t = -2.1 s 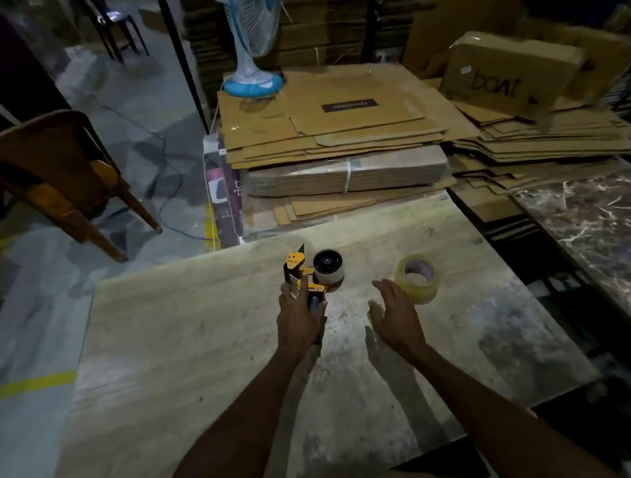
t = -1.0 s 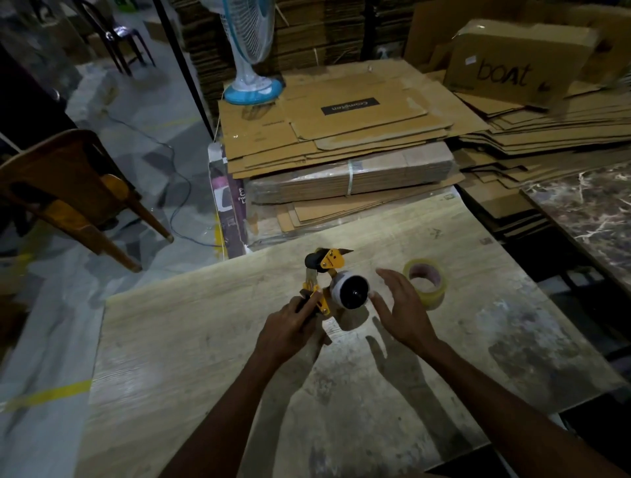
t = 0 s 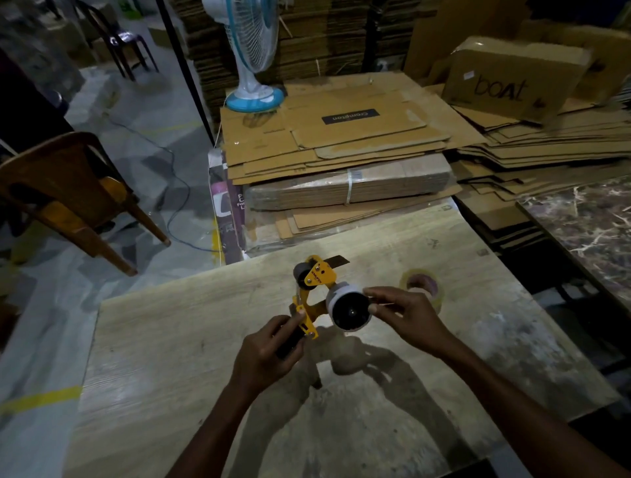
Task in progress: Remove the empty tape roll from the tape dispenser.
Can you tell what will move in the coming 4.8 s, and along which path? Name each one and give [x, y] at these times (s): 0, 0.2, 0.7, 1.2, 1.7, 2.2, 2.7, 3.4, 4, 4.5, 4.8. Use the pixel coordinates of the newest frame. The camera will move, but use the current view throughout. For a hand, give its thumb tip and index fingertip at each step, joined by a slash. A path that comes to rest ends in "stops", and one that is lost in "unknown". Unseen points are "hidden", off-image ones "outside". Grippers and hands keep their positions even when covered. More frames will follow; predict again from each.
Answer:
yellow and black tape dispenser: [314, 301] [313, 299] [317, 300] [324, 319] [328, 327] [336, 318] [342, 314] [339, 311] [338, 315] stops
empty tape roll core: [348, 306] [349, 305] [353, 305] [355, 319] [356, 329] [352, 330] [357, 325] [356, 326] [352, 327] [353, 327] [362, 313]
left hand: [304, 344]/[302, 308] [305, 347]/[300, 308] [314, 346]/[311, 306] [318, 352]/[312, 313] [325, 358]/[318, 325] [331, 315]/[326, 289] [339, 308]/[331, 290] [336, 298]/[324, 285] [332, 291]/[325, 287] [332, 291]/[328, 293] [334, 291]/[330, 294]
right hand: [371, 308]/[366, 290] [355, 328]/[363, 287] [357, 333]/[351, 293] [349, 341]/[358, 298] [349, 351]/[353, 313] [342, 341]/[349, 303] [345, 335]/[363, 305] [356, 317]/[359, 302] [345, 344]/[349, 309] [346, 342]/[349, 308] [356, 329]/[365, 292]

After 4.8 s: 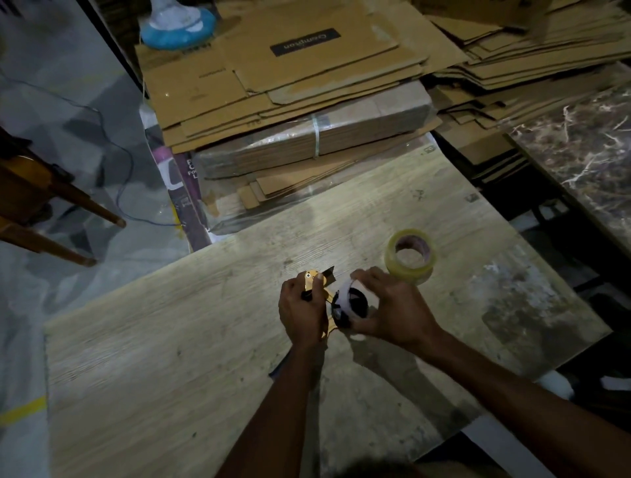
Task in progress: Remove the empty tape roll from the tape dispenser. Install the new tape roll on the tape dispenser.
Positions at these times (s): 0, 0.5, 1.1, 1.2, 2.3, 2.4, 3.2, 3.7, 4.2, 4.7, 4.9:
yellow and black tape dispenser: [328, 301] [331, 308] [289, 292] [291, 292] [298, 289] [301, 289] [307, 289] [306, 289] [308, 294] [296, 297] [295, 297]
empty tape roll core: [353, 302] [373, 305] [417, 302] [421, 302] [452, 295] [451, 295] [461, 295] stops
full yellowish clear tape roll: [410, 255] [410, 255] [410, 255] [410, 255] [410, 255] [410, 255] [403, 253] [400, 257] [371, 278] [324, 290] [322, 290]
left hand: [316, 274]/[313, 276] [316, 276]/[311, 275] [262, 270]/[263, 276] [264, 269]/[266, 275] [277, 263]/[276, 265] [281, 262]/[280, 264] [285, 265]/[283, 267] [285, 265]/[285, 267] [287, 270]/[286, 269] [284, 286]/[282, 274] [279, 287]/[279, 274]
right hand: [348, 320]/[353, 276] [369, 331]/[376, 288] [406, 314]/[421, 289] [411, 315]/[428, 293] [441, 308]/[470, 281] [440, 309]/[473, 280] [392, 276]/[411, 224] [388, 278]/[417, 228] [368, 291]/[380, 253] [318, 323]/[330, 258] [311, 324]/[324, 259]

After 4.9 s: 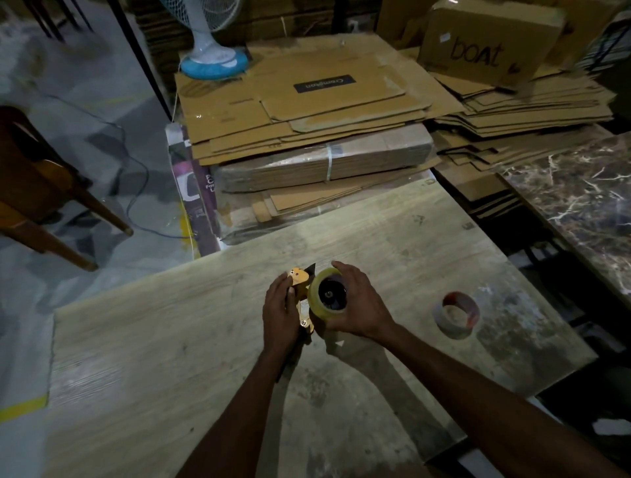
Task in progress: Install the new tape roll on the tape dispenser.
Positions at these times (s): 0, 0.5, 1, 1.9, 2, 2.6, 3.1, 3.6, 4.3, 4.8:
yellow and black tape dispenser: [303, 300] [301, 291] [300, 283] [300, 280] [300, 280] [301, 279] [302, 283] [301, 289] [302, 287] [298, 299]
left hand: [289, 288]/[290, 277] [312, 285]/[308, 282] [312, 287]/[306, 282] [309, 288]/[307, 285] [306, 289]/[303, 286] [309, 287]/[306, 286] [310, 293]/[312, 284] [315, 295]/[313, 292] [318, 295]/[315, 290] [300, 308]/[291, 288]
right hand: [319, 322]/[333, 264] [322, 320]/[341, 262] [359, 284]/[360, 275] [353, 280]/[352, 283] [351, 281]/[350, 284] [353, 281]/[355, 290] [351, 298]/[358, 296] [351, 302]/[357, 299] [354, 295]/[359, 300] [333, 307]/[349, 285]

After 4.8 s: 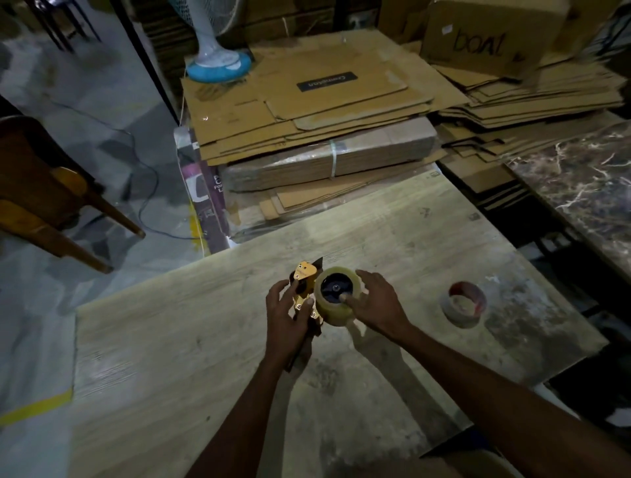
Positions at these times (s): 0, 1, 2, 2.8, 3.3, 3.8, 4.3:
yellow and black tape dispenser: [307, 291] [310, 289] [315, 296] [330, 258] [343, 245] [340, 253] [339, 249]
full yellowish clear tape roll: [337, 293] [337, 291] [344, 296] [355, 289] [363, 283] [369, 286] [370, 276]
left hand: [309, 299]/[299, 281] [306, 295]/[302, 281] [317, 295]/[313, 280] [302, 275]/[303, 258] [308, 250]/[315, 236] [310, 268]/[319, 253] [308, 268]/[319, 248]
right hand: [341, 298]/[355, 277] [331, 312]/[345, 261] [338, 318]/[349, 267] [353, 319]/[361, 260] [362, 312]/[371, 248] [368, 318]/[376, 240] [368, 307]/[378, 229]

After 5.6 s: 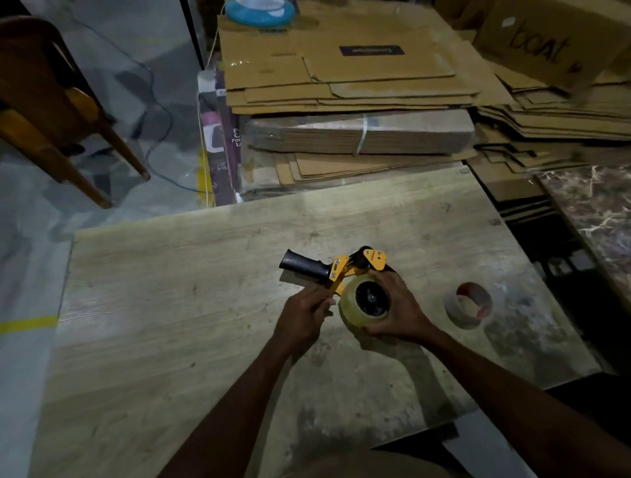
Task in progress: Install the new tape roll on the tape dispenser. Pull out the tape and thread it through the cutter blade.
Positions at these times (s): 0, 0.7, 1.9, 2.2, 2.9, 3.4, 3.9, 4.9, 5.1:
yellow and black tape dispenser: [341, 268] [341, 269] [348, 276] [348, 275] [349, 279] [347, 299] stops
full yellowish clear tape roll: [366, 302] [366, 303] [367, 310] [368, 303] [373, 299] [372, 310] [374, 308] [396, 298] [397, 298]
left hand: [329, 298]/[334, 296] [340, 300]/[345, 294] [336, 301]/[338, 299] [335, 300]/[336, 298] [322, 296]/[323, 281] [333, 331]/[324, 319] [340, 277]/[336, 288] [327, 277]/[326, 289] [338, 301]/[325, 319]
right hand: [363, 327]/[370, 272] [365, 329]/[369, 270] [361, 308]/[363, 293] [347, 309]/[353, 305] [358, 301]/[361, 301] [372, 288]/[371, 292] [367, 288]/[367, 291] [367, 285]/[369, 289] [367, 282]/[365, 286]

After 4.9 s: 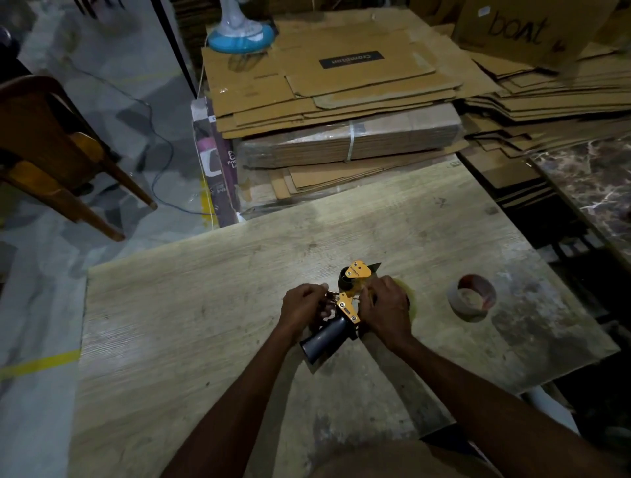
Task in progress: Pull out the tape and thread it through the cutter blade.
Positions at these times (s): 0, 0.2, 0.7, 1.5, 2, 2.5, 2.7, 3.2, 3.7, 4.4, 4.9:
yellow and black tape dispenser: [347, 304] [348, 303] [355, 279] [355, 270] [355, 268] [351, 268] stops
full yellowish clear tape roll: [396, 299] [397, 299] [372, 298] [366, 286] [364, 272] [357, 273] [359, 273] [352, 275] [348, 276] [353, 282] [353, 282]
left hand: [327, 285]/[327, 297] [339, 308]/[329, 327] [345, 302]/[330, 300] [342, 291]/[332, 286] [344, 289]/[336, 277] [334, 303]/[325, 296] [335, 303]/[326, 298] [332, 311]/[329, 268] [321, 316]/[327, 273] [325, 304]/[348, 256] [333, 305]/[345, 259]
right hand: [367, 289]/[370, 292] [366, 286]/[365, 290] [380, 279]/[381, 284] [375, 268]/[375, 268] [382, 241]/[381, 244] [379, 245]/[372, 253] [386, 244]/[380, 254] [381, 248]/[377, 253] [388, 242]/[380, 250] [384, 235]/[377, 243] [381, 246]/[378, 250]

